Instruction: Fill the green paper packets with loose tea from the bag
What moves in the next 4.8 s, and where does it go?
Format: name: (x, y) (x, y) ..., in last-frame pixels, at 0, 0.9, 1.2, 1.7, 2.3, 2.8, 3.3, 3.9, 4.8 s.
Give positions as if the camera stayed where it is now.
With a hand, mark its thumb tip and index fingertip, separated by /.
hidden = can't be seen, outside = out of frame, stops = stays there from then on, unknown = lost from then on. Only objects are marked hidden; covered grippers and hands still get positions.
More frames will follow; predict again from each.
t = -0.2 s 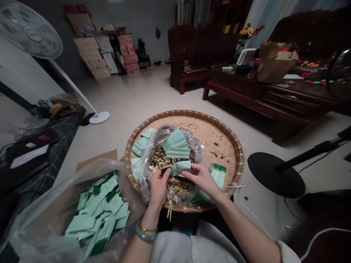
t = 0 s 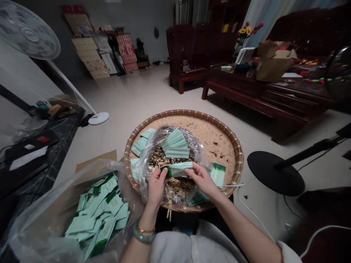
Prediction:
green paper tea packet: (177, 170) (177, 172) (169, 168) (162, 163) (162, 163) (162, 164) stops
left hand: (167, 168)/(169, 164) (174, 178)/(176, 165) (167, 174)/(167, 162) (163, 171)/(158, 160) (163, 170)/(157, 160) (162, 170)/(158, 160) (165, 172)/(160, 160) stops
right hand: (184, 169)/(180, 167) (181, 170)/(184, 177) (189, 170)/(184, 175) (182, 190)/(174, 178) unknown

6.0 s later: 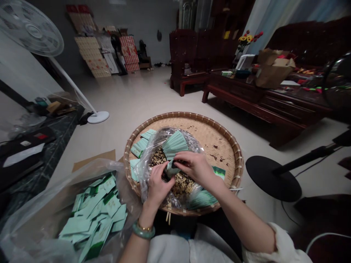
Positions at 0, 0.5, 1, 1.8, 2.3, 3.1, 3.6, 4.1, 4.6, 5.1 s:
green paper tea packet: (171, 170) (171, 170) (171, 172) (175, 177) (175, 180) (171, 172) (173, 172) (174, 172) (175, 181) (177, 179)
left hand: (171, 174)/(169, 162) (171, 176)/(169, 162) (173, 177)/(169, 165) (175, 172)/(176, 171) (174, 171)/(172, 172) (166, 172)/(165, 172) (167, 172)/(166, 172) (168, 172)/(167, 172) (175, 173)/(173, 171) (184, 179)/(182, 176)
right hand: (175, 163)/(172, 162) (181, 160)/(175, 155) (178, 177)/(175, 175) (182, 172)/(181, 171) (182, 171)/(180, 172) (177, 187)/(174, 187) (185, 164)/(183, 164) (184, 161)/(182, 161) (179, 167)/(177, 166) (181, 165)/(179, 161)

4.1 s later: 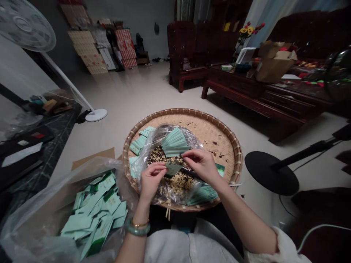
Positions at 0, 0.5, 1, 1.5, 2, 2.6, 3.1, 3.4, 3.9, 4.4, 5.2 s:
green paper tea packet: (173, 169) (175, 179) (177, 176) (176, 181) (177, 177) (170, 170) (176, 176) (175, 183) (171, 174) (171, 175) (174, 168)
black handheld heat sealer: (191, 171) (191, 171) (191, 171) (191, 171) (191, 171) (191, 171) (190, 168) (190, 167) (189, 165) (196, 165) (192, 162)
left hand: (167, 169)/(166, 170) (174, 170)/(172, 168) (183, 176)/(182, 173) (177, 180)/(181, 175) (174, 182)/(180, 171) (177, 177)/(175, 170) (179, 175)/(178, 172) (176, 172)/(176, 173) (177, 170)/(176, 170) (178, 173)/(176, 172) (169, 170)/(170, 176)
right hand: (183, 159)/(181, 158) (179, 165)/(176, 163) (180, 162)/(178, 158) (184, 181)/(182, 183) (188, 176)/(185, 178) (190, 166)/(188, 167) (173, 168)/(176, 170) (174, 169)/(178, 172) (189, 172)/(188, 159) (192, 166)/(185, 160) (186, 161)/(185, 159)

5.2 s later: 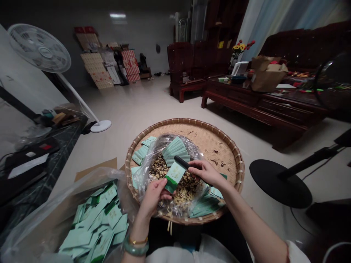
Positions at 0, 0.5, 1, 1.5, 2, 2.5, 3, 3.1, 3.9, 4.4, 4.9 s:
green paper tea packet: (174, 177) (175, 176) (175, 176) (173, 176) (170, 169) (183, 182) (89, 201) (75, 226) stops
green paper tea packet: hidden hidden hidden hidden hidden hidden hidden (178, 161) (177, 184) (177, 186) (172, 177)
black handheld heat sealer: (191, 171) (195, 172) (193, 170) (192, 170) (198, 170) (197, 174) (194, 179) stops
left hand: (169, 180)/(171, 185) (168, 178)/(169, 185) (169, 178)/(170, 185) (168, 178)/(169, 184) (164, 175)/(166, 180) (176, 184)/(176, 191) (148, 181)/(147, 171) (151, 178)/(149, 169) (178, 184)/(178, 183) (177, 185)/(176, 185) (169, 178)/(169, 176)
right hand: (186, 170)/(185, 169) (191, 170)/(186, 169) (188, 170)/(186, 166) (188, 171)/(185, 167) (196, 175)/(194, 166) (186, 163)/(189, 171) (192, 157)/(190, 156) (189, 161)/(187, 155) (190, 171)/(184, 166) (183, 175)/(179, 171) (180, 177)/(181, 180)

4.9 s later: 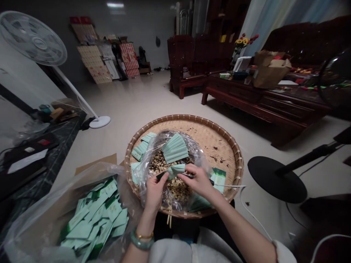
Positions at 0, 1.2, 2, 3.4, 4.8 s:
green paper tea packet: (172, 172) (171, 173) (161, 168) (169, 170) (169, 174)
left hand: (169, 173)/(169, 171) (170, 177)/(170, 166) (164, 174)/(161, 165) (169, 176)/(167, 163) (171, 177)/(168, 163)
right hand: (180, 173)/(181, 176) (191, 168)/(186, 174) (170, 188)/(163, 176) (183, 171)/(178, 167) (180, 172)/(178, 173)

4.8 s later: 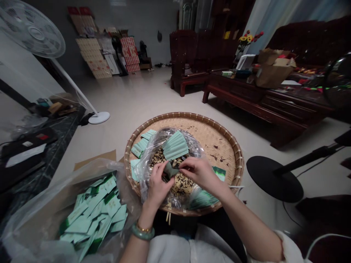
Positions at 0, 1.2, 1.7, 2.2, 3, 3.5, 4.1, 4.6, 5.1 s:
green paper tea packet: (169, 172) (174, 168) (177, 174) (176, 174) (178, 178) (176, 178) (170, 176) stops
left hand: (171, 175)/(169, 161) (179, 182)/(175, 183) (177, 173)/(177, 169) (180, 180)/(179, 173) (168, 182)/(178, 171) (169, 182)/(176, 168) (174, 178)/(174, 166) stops
right hand: (181, 170)/(179, 171) (185, 160)/(185, 166) (180, 166)/(183, 171) (183, 174)/(182, 171) (187, 177)/(182, 179) (179, 176)/(178, 177) (185, 168)/(185, 170) (184, 173)/(183, 175) (178, 187)/(174, 179)

